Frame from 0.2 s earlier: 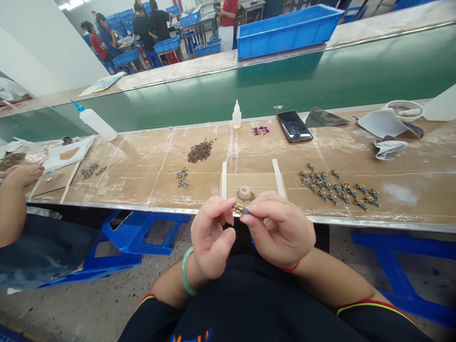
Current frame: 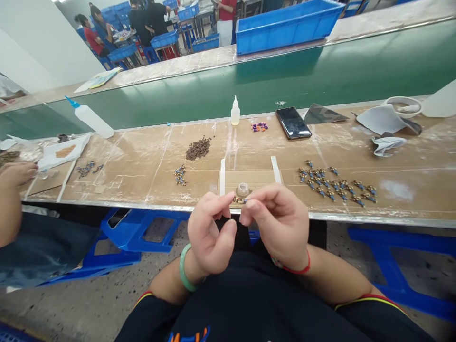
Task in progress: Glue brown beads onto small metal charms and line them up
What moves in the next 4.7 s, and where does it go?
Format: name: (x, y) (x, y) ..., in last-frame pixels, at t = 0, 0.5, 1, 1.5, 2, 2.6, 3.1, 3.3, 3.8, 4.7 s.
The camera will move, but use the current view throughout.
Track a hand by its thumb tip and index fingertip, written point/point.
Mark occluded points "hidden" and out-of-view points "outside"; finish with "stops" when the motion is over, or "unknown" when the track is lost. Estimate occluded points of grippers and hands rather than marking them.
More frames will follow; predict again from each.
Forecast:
gold and blue metal charm: (240, 200) (238, 200) (239, 199) (250, 197) (255, 201) (251, 218) (254, 222) (254, 228) (253, 231) (251, 221)
left hand: (232, 222)/(237, 195) (230, 216)/(240, 197) (232, 208)/(236, 196) (243, 212)/(246, 198) (244, 213)/(247, 196) (236, 217)/(250, 209) (247, 226)/(253, 220) (241, 231)/(253, 225) (243, 230)/(257, 222) (240, 227)/(249, 215)
right hand: (243, 201)/(247, 208) (242, 194)/(253, 217) (246, 190)/(254, 218) (269, 190)/(261, 206) (259, 201)/(262, 210) (248, 224)/(255, 236) (247, 238)/(257, 230) (264, 240)/(267, 233) (259, 242)/(258, 247) (256, 229)/(257, 230)

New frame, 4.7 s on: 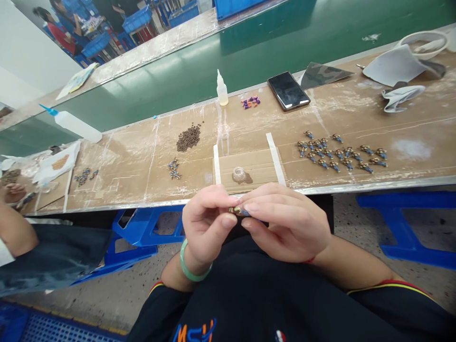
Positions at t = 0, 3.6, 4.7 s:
gold and blue metal charm: (238, 211) (220, 182) (218, 185)
left hand: (227, 219)/(234, 206) (219, 181)/(220, 183) (217, 188)/(217, 185)
right hand: (246, 218)/(243, 221) (302, 159)/(303, 157) (303, 154)/(300, 153)

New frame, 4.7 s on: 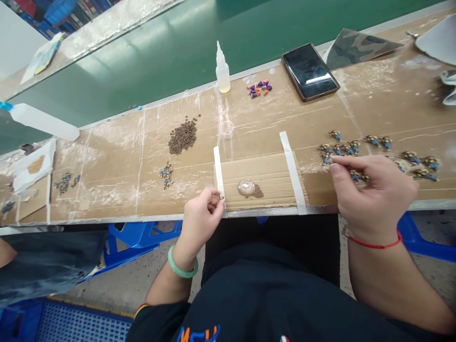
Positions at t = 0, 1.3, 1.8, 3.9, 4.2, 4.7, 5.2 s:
thin wooden toothpick: (327, 166) (326, 159) (326, 162) hidden (310, 184) hidden hidden
left hand: (220, 202)/(221, 199) (178, 155)/(179, 157) (177, 156)/(180, 159) (184, 155)/(185, 158) (204, 164)/(197, 169) (272, 254)/(257, 223) (272, 242)/(253, 215)

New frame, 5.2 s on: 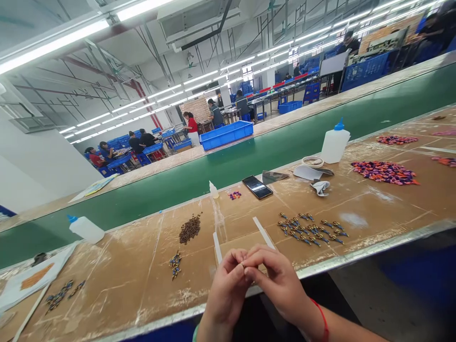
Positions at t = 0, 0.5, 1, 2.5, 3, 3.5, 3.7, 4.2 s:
left hand: (246, 267)/(242, 268) (247, 258)/(243, 250) (248, 266)/(247, 259) (248, 269)/(245, 268) (241, 278)/(244, 284) (244, 277)/(244, 286) (245, 277)/(244, 286) (249, 276)/(246, 277)
right hand: (244, 269)/(245, 275) (249, 248)/(252, 261) (248, 261)/(251, 274) (245, 261)/(251, 264) (258, 274)/(246, 278) (250, 277)/(250, 282) (250, 279)/(249, 276) (247, 279)/(241, 263)

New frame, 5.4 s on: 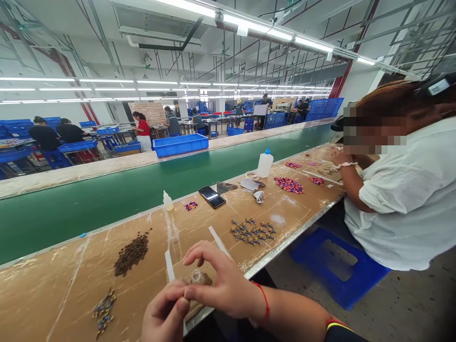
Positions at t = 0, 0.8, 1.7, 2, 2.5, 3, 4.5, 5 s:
small brown bead: hidden (145, 289) (138, 289) (138, 288) (138, 288) (157, 297) (175, 295) (175, 292)
thin wooden toothpick: hidden hidden (176, 230) (177, 234) (177, 227) (194, 265) hidden hidden
left hand: (184, 296)/(183, 298) (140, 292)/(151, 294) (136, 289)/(141, 289) (135, 288)/(141, 288) (137, 287)/(141, 287) (157, 298)/(162, 297) (174, 293)/(178, 299) (177, 289)/(179, 293)
right hand: (182, 297)/(183, 267) (187, 240)/(192, 241) (176, 227)/(180, 230) (179, 225)/(181, 229) (177, 222)/(182, 226) (192, 262)/(203, 266) unknown

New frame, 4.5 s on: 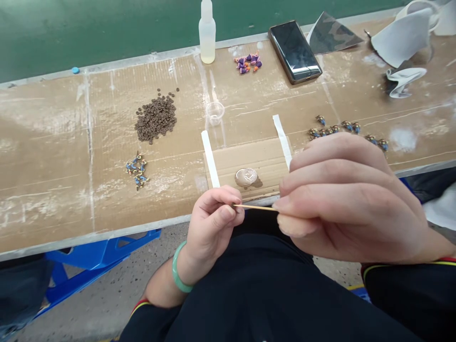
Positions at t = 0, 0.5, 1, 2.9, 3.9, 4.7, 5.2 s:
thin wooden toothpick: hidden hidden (266, 171) (262, 201) (267, 201) (267, 201) (272, 165)
left hand: (235, 208)/(234, 209) (239, 202)/(238, 204) (232, 199)/(235, 201) (240, 202)/(238, 202) (241, 201)/(240, 205) (243, 201)/(245, 206) (237, 198)/(241, 201)

